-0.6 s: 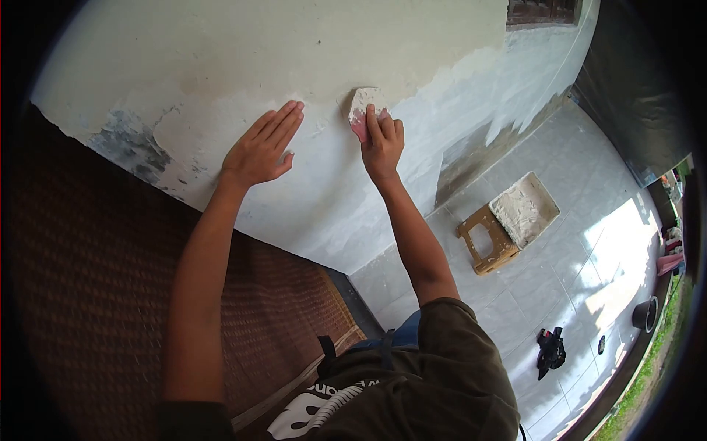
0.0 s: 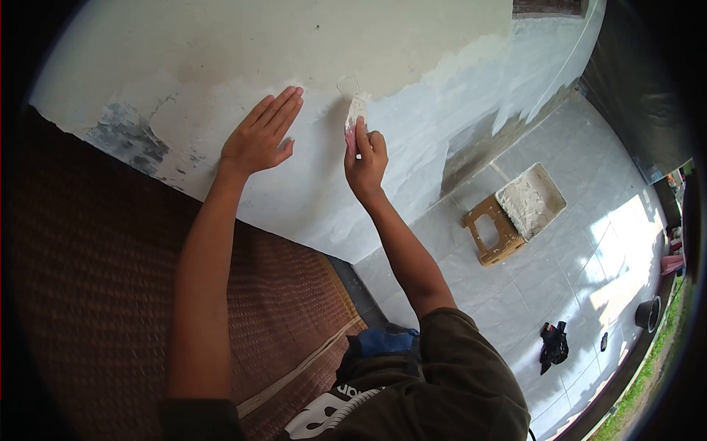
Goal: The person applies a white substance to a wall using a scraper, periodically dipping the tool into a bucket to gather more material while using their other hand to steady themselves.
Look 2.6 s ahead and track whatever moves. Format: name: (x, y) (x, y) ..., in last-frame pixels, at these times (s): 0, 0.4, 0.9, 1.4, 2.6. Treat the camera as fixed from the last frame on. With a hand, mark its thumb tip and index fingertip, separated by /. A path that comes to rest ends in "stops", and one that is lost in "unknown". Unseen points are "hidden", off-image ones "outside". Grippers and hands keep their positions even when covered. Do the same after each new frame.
pink plaster-covered scraper: (355, 118) (344, 123) (340, 98) (341, 91) (346, 135)
right hand: (348, 140)/(356, 118) (344, 143)/(349, 119) (339, 119)/(346, 94) (334, 116)/(344, 89) (338, 155)/(349, 126)

